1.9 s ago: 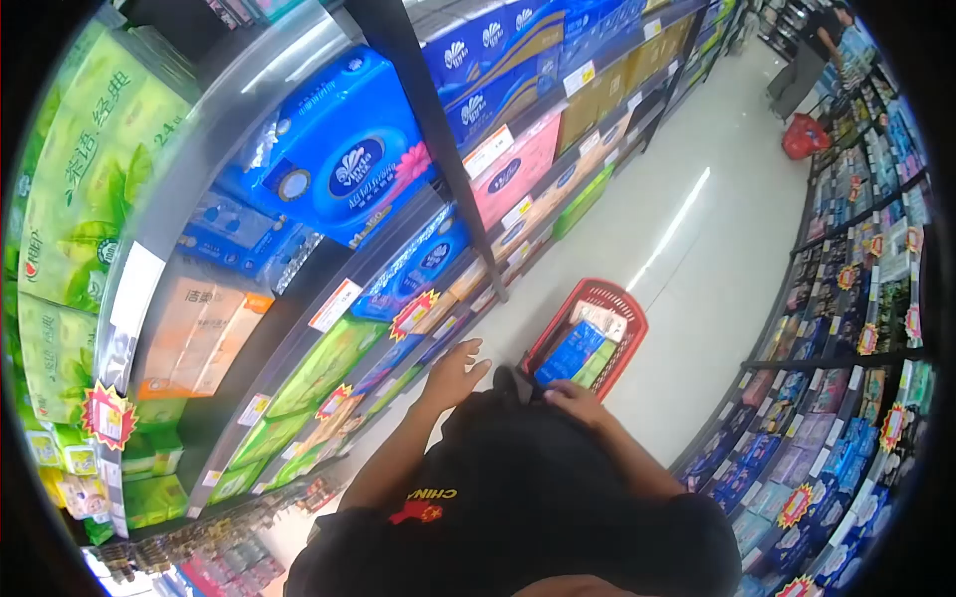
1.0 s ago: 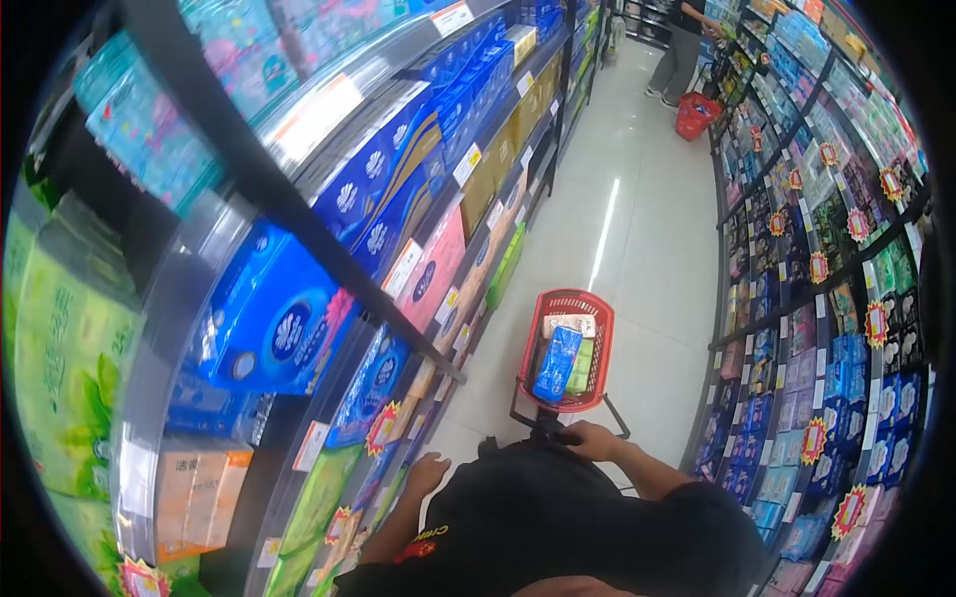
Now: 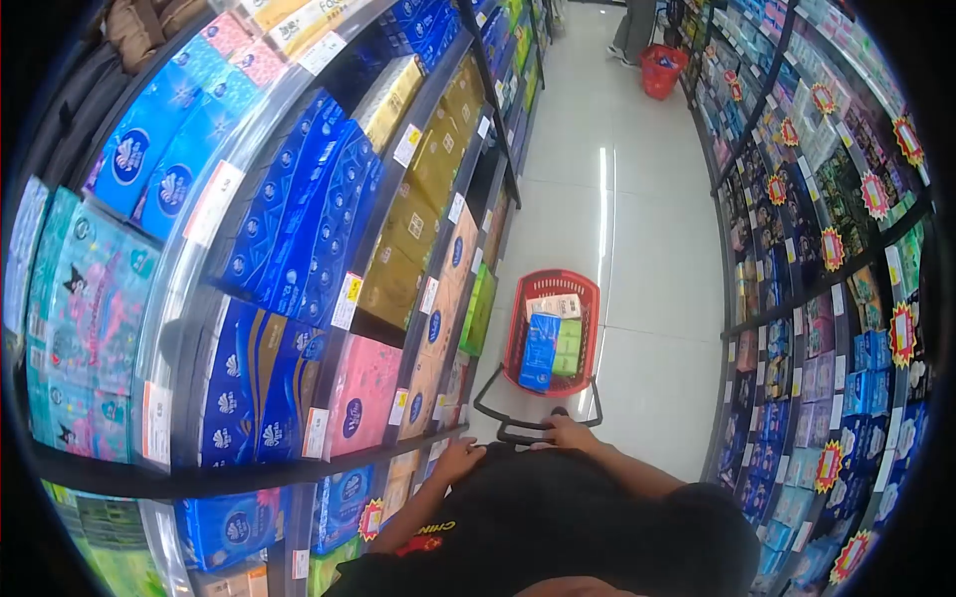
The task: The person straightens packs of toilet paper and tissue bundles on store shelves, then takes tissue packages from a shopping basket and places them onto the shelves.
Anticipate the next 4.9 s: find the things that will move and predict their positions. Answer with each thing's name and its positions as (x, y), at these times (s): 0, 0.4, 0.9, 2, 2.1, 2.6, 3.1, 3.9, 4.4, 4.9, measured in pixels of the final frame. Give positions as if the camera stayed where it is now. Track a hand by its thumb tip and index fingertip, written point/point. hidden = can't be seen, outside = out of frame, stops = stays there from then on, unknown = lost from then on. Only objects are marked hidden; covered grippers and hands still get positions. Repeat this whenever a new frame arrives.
red wheeled shopping basket: (553, 333) (543, 294) (545, 239) (583, 143) (581, 140) (568, 110) (577, 92) (583, 64) (576, 64) (570, 61)
left hand: (484, 450)/(474, 440) (465, 423)/(459, 423) (468, 366)/(464, 374) (539, 232)/(529, 242) (532, 233)/(526, 246) (520, 159)/(516, 170) (526, 110)/(525, 118) outside outside outside
right hand: (537, 449)/(550, 444) (528, 404)/(539, 387) (528, 353)/(544, 352) (598, 224)/(605, 228) (603, 216)/(601, 218) (596, 157)/(597, 162) (586, 129)/(587, 133) (594, 86)/(601, 95) (601, 82)/(601, 86) (595, 71)/(594, 74)

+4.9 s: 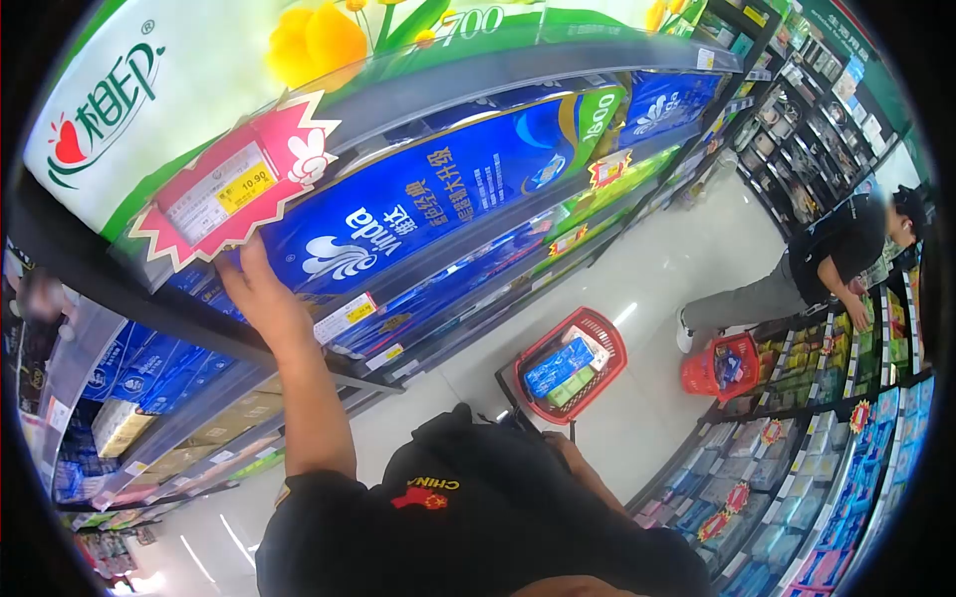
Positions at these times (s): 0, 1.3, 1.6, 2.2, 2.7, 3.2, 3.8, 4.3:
blue Vinda 1600 toilet roll pack with green corner: (433, 191) (443, 186) (443, 196) (466, 244) (472, 243) (474, 237) (455, 202) (442, 172)
left hand: (243, 233)/(231, 220) (264, 276)/(222, 249) (295, 329)/(234, 294) (330, 387)/(290, 362) (316, 396)/(296, 366) (312, 386)/(287, 354) (349, 369)/(252, 321) (303, 294)/(237, 277)
right hand: (540, 452)/(541, 444) (655, 162)/(642, 141) (658, 157)/(648, 139) (652, 198)/(642, 179) (651, 204)/(636, 181) (657, 195)/(641, 173) (668, 165)/(657, 140) (655, 136)/(644, 114)

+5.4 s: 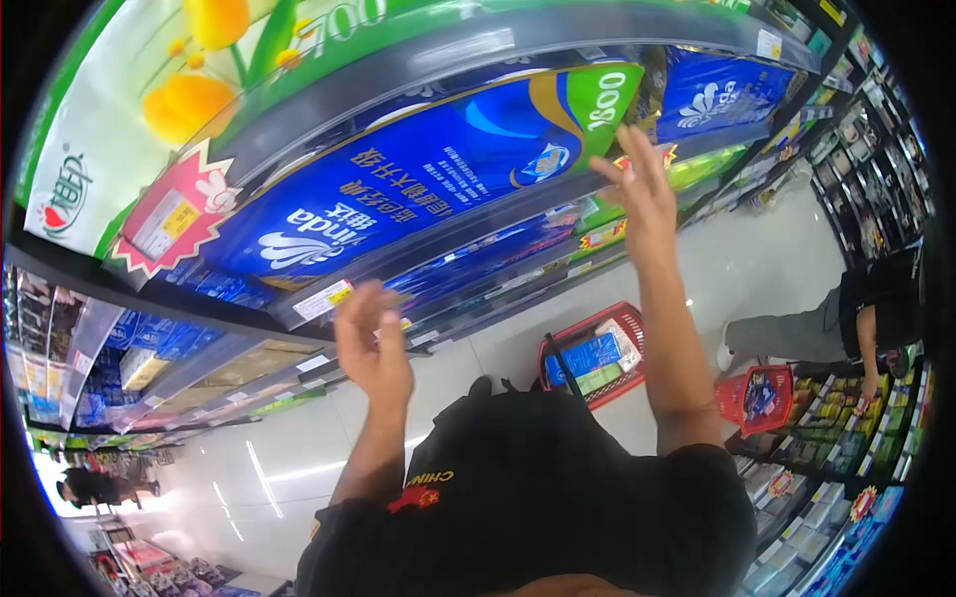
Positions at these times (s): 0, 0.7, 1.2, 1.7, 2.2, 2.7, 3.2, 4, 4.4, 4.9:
red wheeled shopping basket: (595, 357) (620, 356) (630, 356) (628, 345) (658, 330) (712, 288) (734, 268) (726, 264) hidden hidden
blue Vinda 2000 toilet roll pack with gold corner: (723, 97) (723, 97) (723, 97) (723, 97) (723, 97) (723, 97) (723, 97) (819, 111) (807, 120) (791, 113)
left hand: (388, 313)/(369, 287) (511, 388)/(506, 372) (508, 368)/(499, 359) (478, 355)/(469, 362) (502, 347)/(496, 350) (590, 305)/(581, 305) (698, 170)/(686, 150) (704, 86)/(658, 51) (715, 53)/(662, 39) (703, 43)/(641, 37)
right hand: (632, 170)/(636, 132) (566, 395)/(578, 370) (577, 389)/(582, 368) (586, 385)/(587, 361) (614, 378)/(617, 354) (674, 341)/(676, 318) (697, 326)/(696, 303) (686, 288)/(681, 278) (683, 261)/(675, 254) (694, 251)/(687, 248)

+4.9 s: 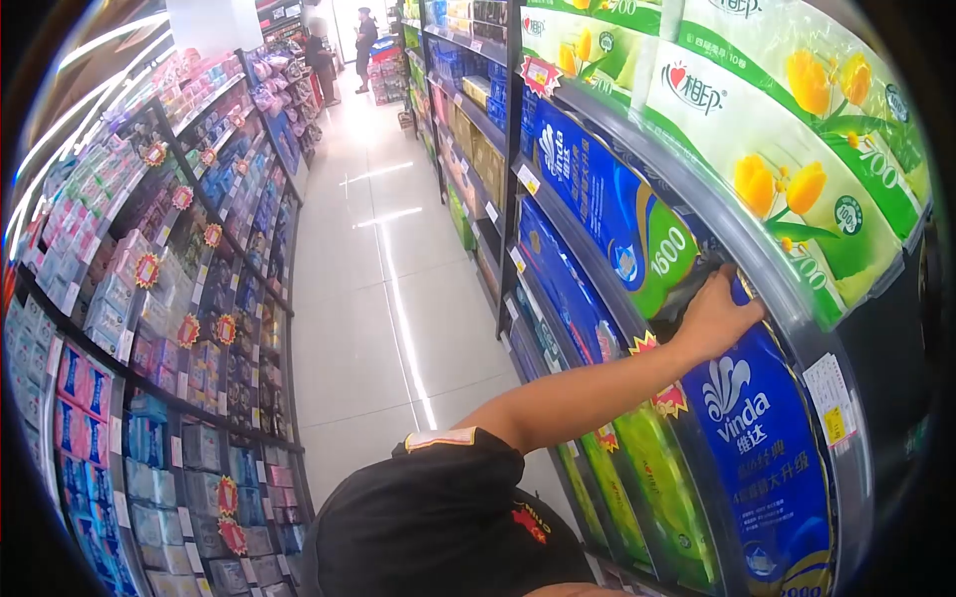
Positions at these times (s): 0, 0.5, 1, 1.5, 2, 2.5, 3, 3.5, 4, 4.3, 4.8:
blue Vinda 2000 toilet roll pack with gold corner: (759, 448) (761, 450) (764, 443) (731, 464) (699, 485) (688, 486) (691, 487) (692, 486) (696, 496) (702, 496) (717, 495)
left hand: (763, 300)/(738, 265) (755, 309)/(728, 268) (736, 325)/(715, 273) (710, 347)/(701, 293) (679, 367)/(671, 309) (629, 373)/(640, 347) (624, 370)/(633, 352) (619, 366)/(635, 346) (636, 364)/(646, 341) (641, 367)/(646, 326) (658, 371)/(670, 310)
right hand: (584, 521)/(589, 520) (639, 554)/(638, 552) (743, 574)/(746, 551) outside/(754, 586) outside outside/(699, 596) outside/(714, 586) outside/(709, 588) outside/(723, 586) outside/(731, 591) outside/(757, 592)

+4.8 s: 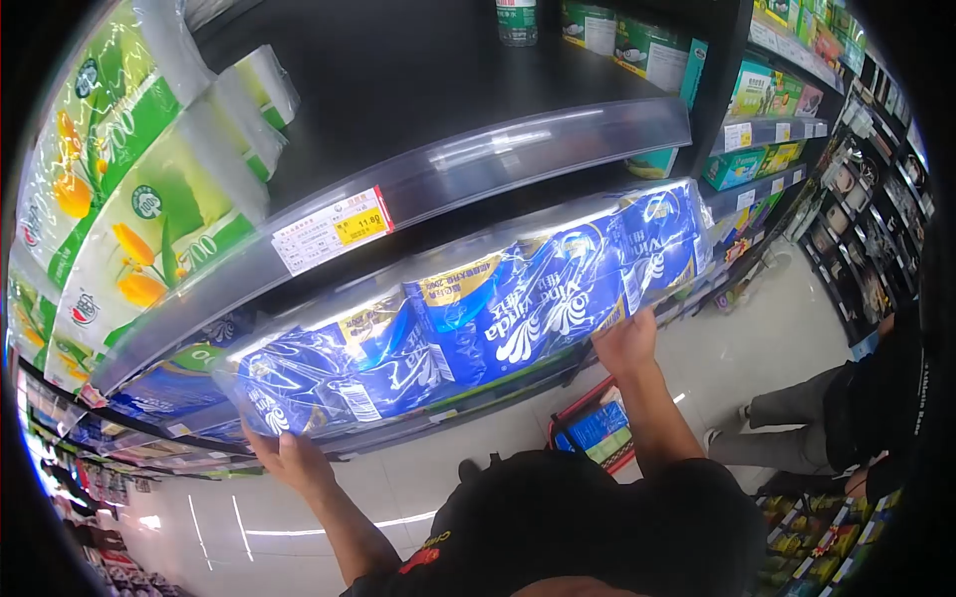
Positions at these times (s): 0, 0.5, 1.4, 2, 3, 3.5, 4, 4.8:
blue Vinda 2000 toilet roll pack with gold corner: (478, 313) (460, 277) (453, 267) (444, 271) (431, 282) stops
green toilet roll pack: (468, 357) (468, 357) (468, 357) (468, 357) (468, 357) (468, 357) (477, 352) (480, 385)
left hand: (284, 435)/(245, 396) (288, 390)/(249, 365) (278, 369)/(244, 352) (270, 326)/(244, 316) (310, 368)/(272, 354) (353, 399)/(348, 399) (365, 379)/(347, 374) (350, 426)/(360, 419)
right hand: (637, 286)/(609, 266) (637, 270)/(599, 263) (671, 247)/(660, 234) (632, 232)/(634, 212) (621, 270)/(631, 247) (597, 307)/(608, 298) (579, 293)/(598, 290) (615, 327)/(605, 324)

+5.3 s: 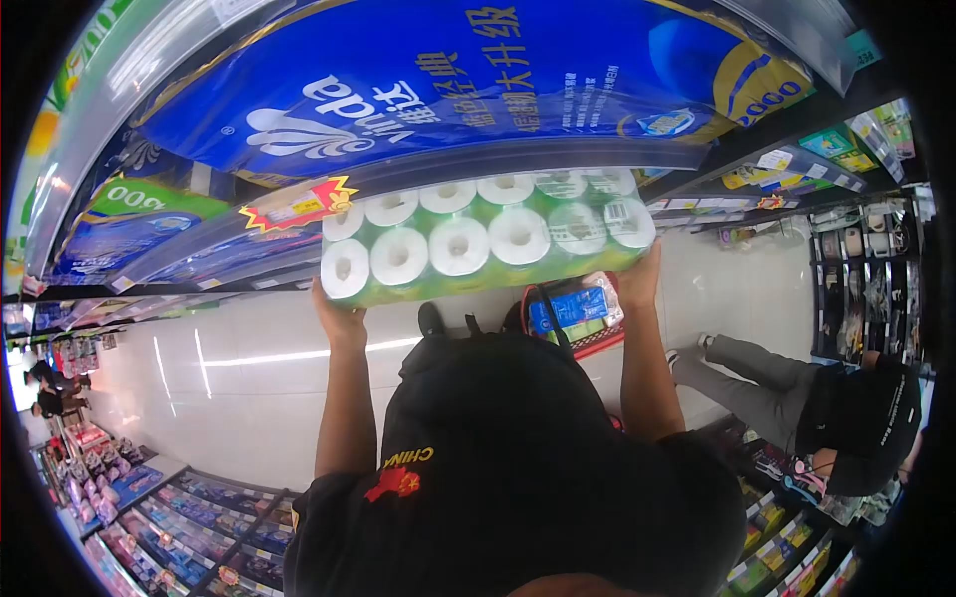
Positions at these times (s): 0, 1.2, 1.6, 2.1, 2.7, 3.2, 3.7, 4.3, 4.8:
green toilet roll pack: (485, 239) (495, 235) (495, 236) (494, 234) (492, 235) (483, 210) (473, 196) (442, 205) (442, 205)
left hand: (316, 281)/(332, 268) (327, 285)/(339, 271) (329, 284)/(341, 269) (328, 284)/(339, 272) (315, 278)/(330, 267) (299, 236)/(309, 235) (324, 215)/(322, 211) (328, 241)/(319, 240) (383, 353)/(383, 365)
right hand: (658, 239)/(632, 221) (654, 245)/(627, 231) (655, 243)/(627, 230) (655, 242)/(628, 229) (660, 231)/(635, 217) (655, 195)/(645, 186) (629, 169)/(642, 169) (585, 243)/(589, 242) (546, 319)/(548, 318)

